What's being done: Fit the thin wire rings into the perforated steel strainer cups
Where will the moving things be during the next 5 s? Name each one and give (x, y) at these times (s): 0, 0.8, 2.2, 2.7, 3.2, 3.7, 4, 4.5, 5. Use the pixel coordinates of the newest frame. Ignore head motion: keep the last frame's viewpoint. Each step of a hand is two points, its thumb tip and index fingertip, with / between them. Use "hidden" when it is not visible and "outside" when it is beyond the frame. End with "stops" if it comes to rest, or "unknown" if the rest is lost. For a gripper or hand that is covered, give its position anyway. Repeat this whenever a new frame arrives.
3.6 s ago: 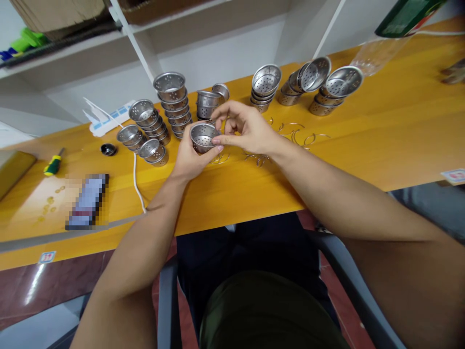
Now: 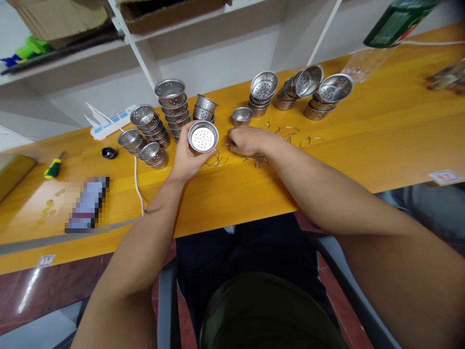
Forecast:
perforated steel strainer cup: (203, 138) hidden (208, 142) (205, 144) (205, 143) (204, 143) (199, 139) (225, 104) (239, 108)
thin wire ring: (228, 144) (215, 119) (213, 131) (213, 140) (212, 141) (211, 142) (208, 139) hidden hidden
right hand: (233, 145)/(231, 146) (210, 121)/(216, 121) (206, 133)/(209, 132) (210, 149)/(215, 141) (205, 154)/(216, 142) (208, 154)/(213, 143) (206, 151)/(206, 139) (217, 123)/(224, 117) (237, 117)/(235, 115)

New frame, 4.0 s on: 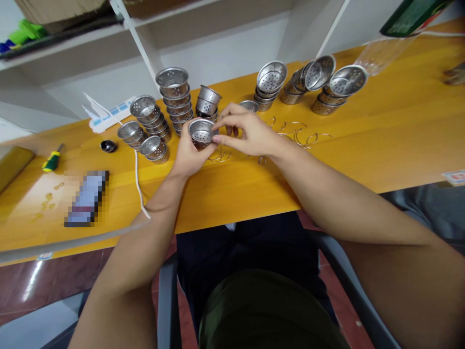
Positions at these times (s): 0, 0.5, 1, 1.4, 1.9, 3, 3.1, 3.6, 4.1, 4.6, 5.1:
perforated steel strainer cup: (201, 133) (229, 96) (243, 101) (247, 99) (247, 103) (250, 99) stops
perforated steel strainer cup: (208, 103) (208, 103) (208, 103) (208, 103) (208, 103) (207, 133) (206, 133) (206, 129) (207, 126) (199, 130) (198, 127)
perforated steel strainer cup: (210, 95) (210, 95) (210, 95) (210, 95) (210, 95) (215, 124) (224, 110) (227, 123) stops
thin wire ring: hidden hidden hidden hidden hidden hidden hidden hidden hidden (217, 159) (226, 131)
right hand: (208, 145)/(208, 133) (221, 116)/(227, 111) (241, 110)/(239, 109) (241, 109)/(241, 107) (238, 112)/(244, 102) (220, 147)/(224, 134) (225, 132)/(230, 125) (227, 135)/(226, 134) (226, 129)/(227, 128) (221, 158)/(220, 163) (217, 130)/(226, 130)

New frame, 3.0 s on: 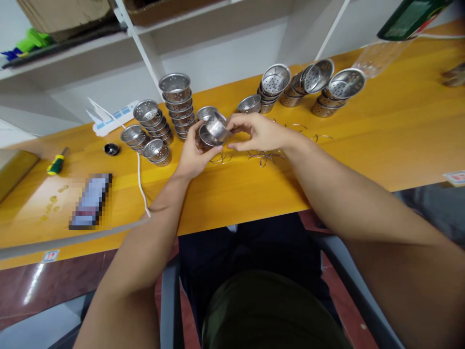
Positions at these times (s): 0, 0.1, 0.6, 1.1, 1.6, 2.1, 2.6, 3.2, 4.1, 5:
perforated steel strainer cup: (209, 136) (208, 136) (208, 132) (208, 129) (201, 133) (200, 130) (208, 136) (209, 138) (212, 137) (212, 141)
perforated steel strainer cup: (217, 127) (226, 114) (229, 126) stops
thin wire ring: hidden hidden hidden hidden (219, 161) (227, 134) (231, 116) (226, 127) (222, 126) (219, 133)
left hand: (222, 149)/(206, 120) (220, 149)/(203, 121) (217, 151)/(201, 119) (213, 149)/(198, 120) (214, 150)/(195, 121) (213, 152)/(196, 119) (216, 157)/(208, 128) (218, 158)/(206, 126) (222, 155)/(209, 126) (227, 157)/(213, 127)
right hand: (221, 149)/(225, 137) (226, 134)/(231, 128) (228, 137)/(227, 137) (227, 132)/(228, 131) (222, 160)/(222, 165) (218, 133)/(227, 132) (223, 106)/(231, 110) (219, 130)/(218, 131) (215, 129)/(217, 128) (216, 137)/(214, 135)

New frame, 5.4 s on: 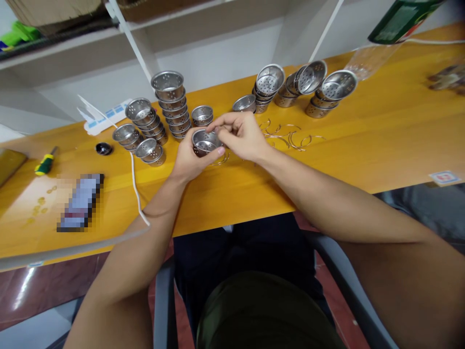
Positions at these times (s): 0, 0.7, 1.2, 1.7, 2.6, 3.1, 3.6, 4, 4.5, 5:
perforated steel strainer cup: (206, 142) (204, 142) (204, 142) (205, 142) (203, 138) (206, 132) (273, 56) (241, 99) stops
perforated steel strainer cup: (220, 126) (220, 126) (220, 126) (220, 126) (220, 126) (220, 126) (220, 126) (220, 126) (217, 132) (196, 130)
left hand: (221, 153)/(209, 131) (220, 156)/(207, 131) (221, 157)/(208, 132) (219, 158)/(208, 132) (218, 154)/(202, 122) (222, 151)/(204, 115) (216, 151)/(211, 132) (216, 152)/(212, 134) (211, 150)/(204, 132) (213, 142)/(191, 112)
right hand: (206, 135)/(211, 136) (206, 152)/(214, 144) (205, 152)/(214, 146) (204, 153)/(214, 146) (204, 155)/(204, 147) (204, 152)/(203, 138) (238, 131)/(233, 109) (241, 111)/(239, 107) (225, 138)/(223, 140) (219, 144)/(216, 139)

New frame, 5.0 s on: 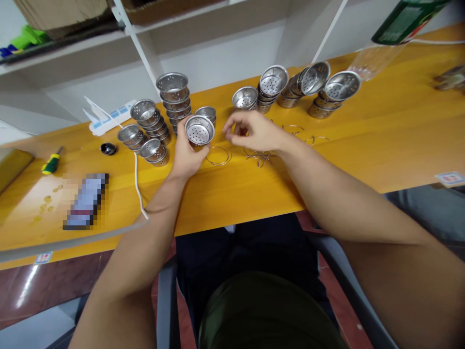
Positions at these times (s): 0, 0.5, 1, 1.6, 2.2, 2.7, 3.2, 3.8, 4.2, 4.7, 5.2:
perforated steel strainer cup: (200, 130) (200, 131) (200, 130) (204, 135) (213, 139) (212, 143) (208, 142) (205, 138) (216, 123) (243, 93) (243, 92)
thin wire ring: (222, 155) (219, 155) (226, 138) (222, 113) (219, 128) (217, 131) (216, 139) (214, 136) hidden hidden hidden
left hand: (215, 142)/(193, 112) (213, 143)/(193, 116) (215, 142)/(192, 115) (217, 150)/(201, 120) (224, 156)/(213, 129) (227, 149)/(213, 135) (227, 153)/(212, 135) (223, 148)/(207, 126) (226, 149)/(206, 121) (219, 149)/(204, 124) (214, 145)/(201, 128)
right hand: (221, 144)/(219, 139) (229, 166)/(228, 168) (233, 146)/(233, 139) (218, 116)/(221, 116) (211, 131)/(212, 132) (209, 133)/(215, 135) (217, 150)/(219, 141) (212, 148)/(214, 137) (213, 139)/(215, 125) (233, 106)/(243, 96) (216, 140)/(204, 112)

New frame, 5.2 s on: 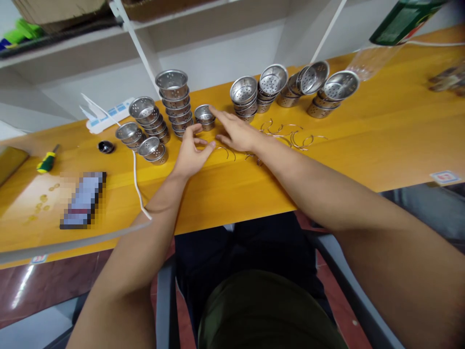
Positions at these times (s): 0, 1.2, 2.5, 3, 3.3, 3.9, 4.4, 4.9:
perforated steel strainer cup: (205, 114) (217, 123) (201, 130) (202, 132) (207, 136) stops
perforated steel strainer cup: (207, 124) (217, 133) (222, 129) (222, 129) (222, 129) hidden hidden hidden
thin wire ring: (232, 153) (232, 153) (229, 152) (225, 121) (219, 118) (218, 121) stops
left hand: (214, 144)/(201, 127) (211, 150)/(211, 128) (216, 143)/(194, 114) (219, 144)/(198, 115) (221, 151)/(204, 121) stops
right hand: (216, 139)/(204, 110) (217, 135)/(222, 133) (229, 155)/(229, 156) (226, 127)/(231, 123) (213, 123)/(222, 121) (212, 126)/(215, 125) stops

